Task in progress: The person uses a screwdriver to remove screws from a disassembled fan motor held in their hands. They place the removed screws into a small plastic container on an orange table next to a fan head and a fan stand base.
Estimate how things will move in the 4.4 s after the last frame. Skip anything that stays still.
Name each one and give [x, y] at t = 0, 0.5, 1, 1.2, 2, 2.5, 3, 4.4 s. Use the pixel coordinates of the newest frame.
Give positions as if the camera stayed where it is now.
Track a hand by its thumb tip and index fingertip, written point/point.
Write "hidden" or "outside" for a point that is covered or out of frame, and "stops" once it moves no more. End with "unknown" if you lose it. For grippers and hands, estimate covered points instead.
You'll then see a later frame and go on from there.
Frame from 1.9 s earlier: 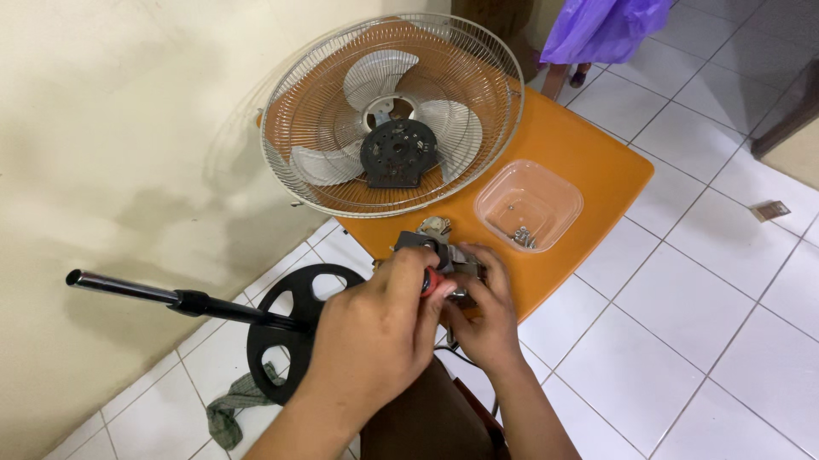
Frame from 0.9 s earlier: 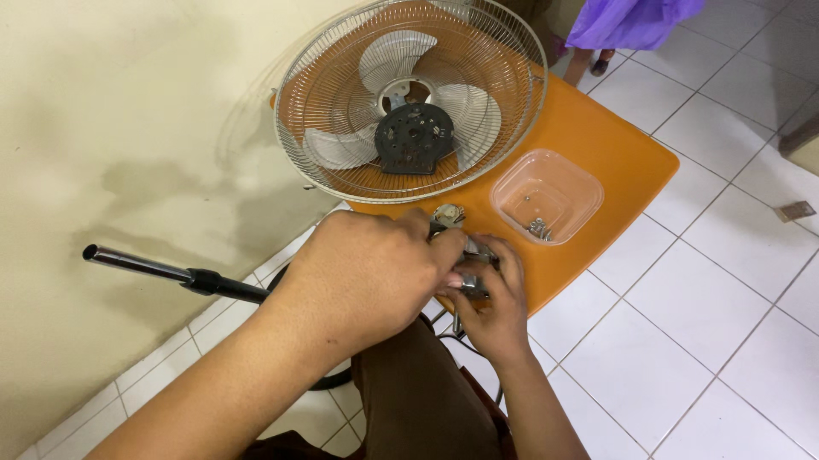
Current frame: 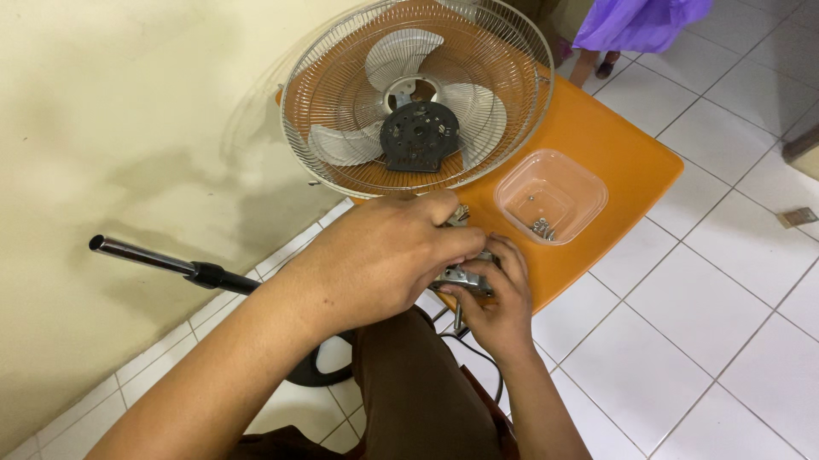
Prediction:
metal fan motor: [462, 262] [465, 260] [460, 259] [461, 260] [459, 267] [461, 272] [467, 275] [474, 278]
left hand: [447, 274]/[456, 257] [474, 251]/[441, 227] [452, 236]/[437, 220] [457, 244]/[443, 227] [462, 252]/[450, 232] [458, 256]/[447, 231] [458, 254]/[438, 227] [473, 216]/[446, 220]

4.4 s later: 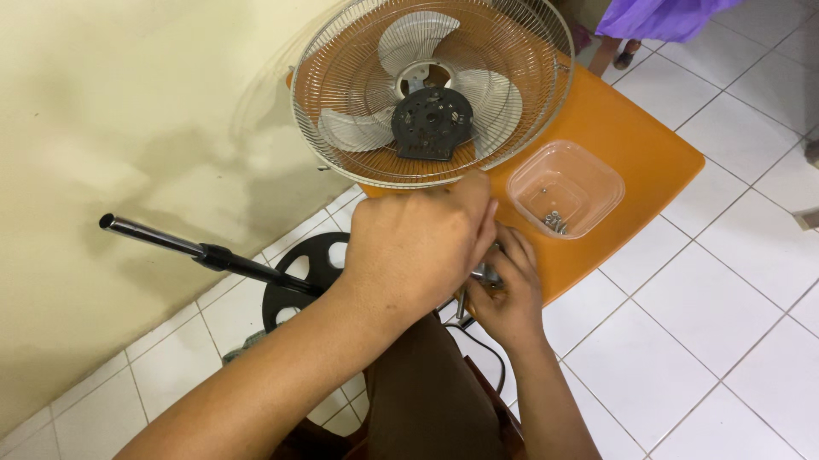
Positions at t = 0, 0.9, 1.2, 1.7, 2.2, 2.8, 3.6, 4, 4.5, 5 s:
red and black screwdriver: hidden hidden hidden hidden hidden hidden [449, 222] [417, 231] [278, 287] [183, 398]
metal fan motor: [484, 270] [469, 255] [471, 256] [480, 270] [476, 272] [475, 264] [474, 255] [467, 251] [374, 276] [301, 326]
left hand: [491, 207]/[462, 209] [461, 255]/[449, 242] [460, 259]/[452, 243] [452, 268]/[454, 231] [438, 257]/[438, 244] [445, 263]/[442, 260] [485, 244]/[464, 198] [453, 251]/[429, 215] [325, 288]/[289, 267] [236, 394]/[164, 365]
right hand: [464, 280]/[475, 257] [449, 280]/[467, 259] [450, 279]/[467, 258] [458, 278]/[471, 255] [453, 281]/[466, 248] [454, 284]/[472, 241] [442, 290]/[480, 219] [438, 285]/[475, 228] [357, 321]/[381, 253] [291, 371]/[297, 300]

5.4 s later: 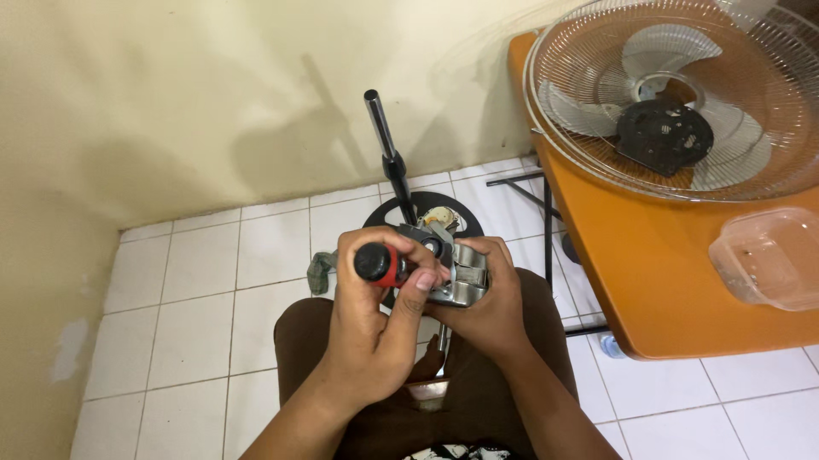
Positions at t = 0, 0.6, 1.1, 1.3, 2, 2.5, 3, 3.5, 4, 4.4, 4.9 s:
red and black screwdriver: [386, 267] [354, 279] [373, 311] [369, 321] [383, 264] [407, 325] [481, 272] [664, 289] [741, 276] [750, 276] [736, 282]
metal fan motor: [452, 266] [431, 282] [434, 283] [434, 283] [446, 279] [460, 282] [516, 285] [638, 301] [682, 300] [673, 300] [673, 300]
left hand: [428, 275]/[409, 243] [395, 288]/[376, 262] [412, 319]/[402, 303] [407, 340]/[398, 324] [414, 285]/[386, 220] [405, 332]/[428, 306] [487, 303]/[502, 260] [662, 318]/[696, 280] [737, 305]/[771, 262] [746, 309]/[783, 265] [714, 290]/[752, 257]
right hand: [420, 302]/[460, 245] [402, 319]/[432, 257] [403, 313]/[426, 264] [403, 322]/[426, 264] [410, 314]/[451, 254] [427, 319]/[458, 260] [470, 310]/[517, 253] [588, 314]/[652, 280] [635, 308]/[702, 284] [622, 312]/[686, 285] [621, 310]/[696, 288]

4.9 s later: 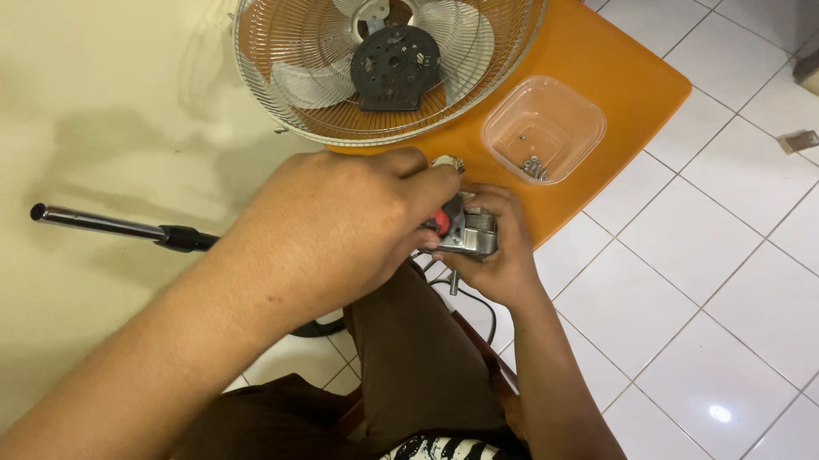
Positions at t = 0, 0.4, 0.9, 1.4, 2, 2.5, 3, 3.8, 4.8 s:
left hand: [427, 240]/[438, 190] [410, 228]/[382, 216] [417, 247]/[395, 235] [408, 239]/[407, 227] [379, 228]/[376, 224] [421, 247]/[412, 235] [405, 231]/[398, 234] [399, 256]/[416, 226] [384, 232]/[383, 227]
right hand: [434, 255]/[470, 204] [432, 255]/[450, 229] stops

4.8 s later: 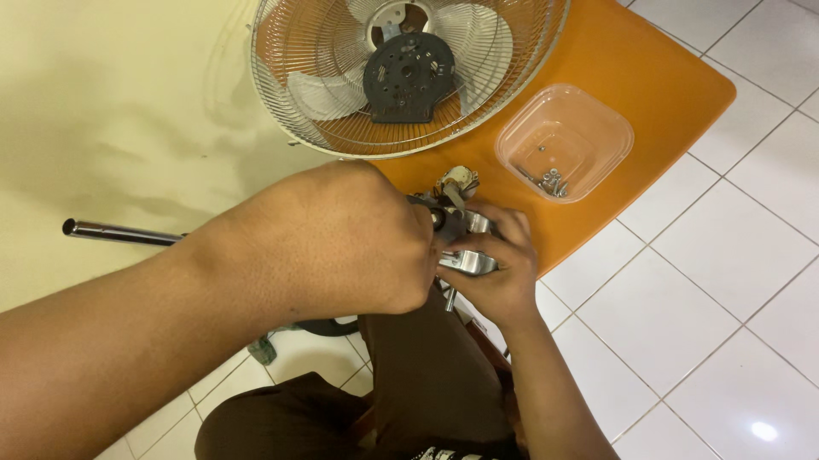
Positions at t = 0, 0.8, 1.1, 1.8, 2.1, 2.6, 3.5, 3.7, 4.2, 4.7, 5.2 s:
metal fan motor: [459, 238] [478, 251] [478, 247] [480, 239] [482, 239] [482, 225] [452, 231] [457, 231] stops
left hand: [378, 253]/[378, 248] [414, 263]/[416, 258] [416, 268]/[417, 265] [428, 275]/[413, 254] [424, 278]/[418, 255] [429, 288]/[433, 253] [398, 265]/[402, 208] [399, 267]/[414, 215] [414, 267]/[397, 215] [408, 270]/[416, 184] [439, 259]/[408, 214]
right hand: [436, 266]/[450, 244] [436, 262]/[453, 233] [439, 260]/[453, 234] [443, 259]/[453, 233] [443, 259]/[454, 232] [445, 250]/[452, 226] [427, 263]/[448, 239] [427, 260]/[449, 238] [430, 262]/[449, 240] stops

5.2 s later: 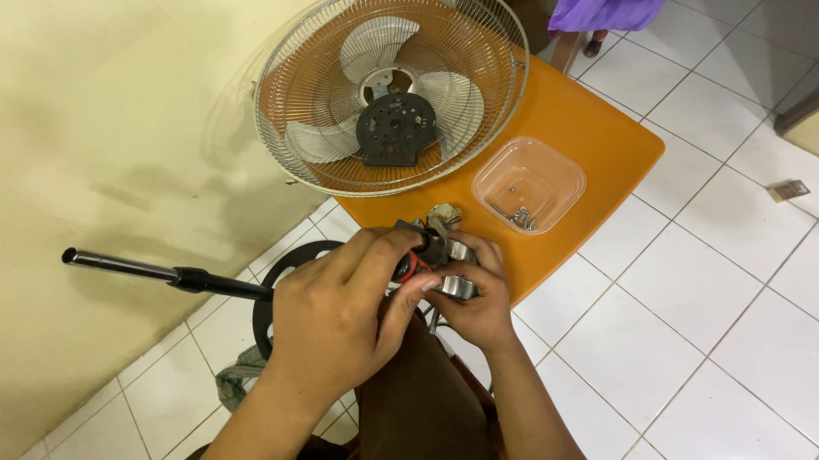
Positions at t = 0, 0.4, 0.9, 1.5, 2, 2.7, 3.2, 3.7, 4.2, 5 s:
left hand: [436, 277]/[410, 240] [432, 279]/[433, 226] [413, 265]/[400, 216] [425, 281]/[391, 233] [411, 277]/[397, 230] [390, 276]/[387, 223] [413, 282]/[394, 251] [382, 284]/[377, 221] [395, 285]/[400, 234] [384, 278]/[378, 219]

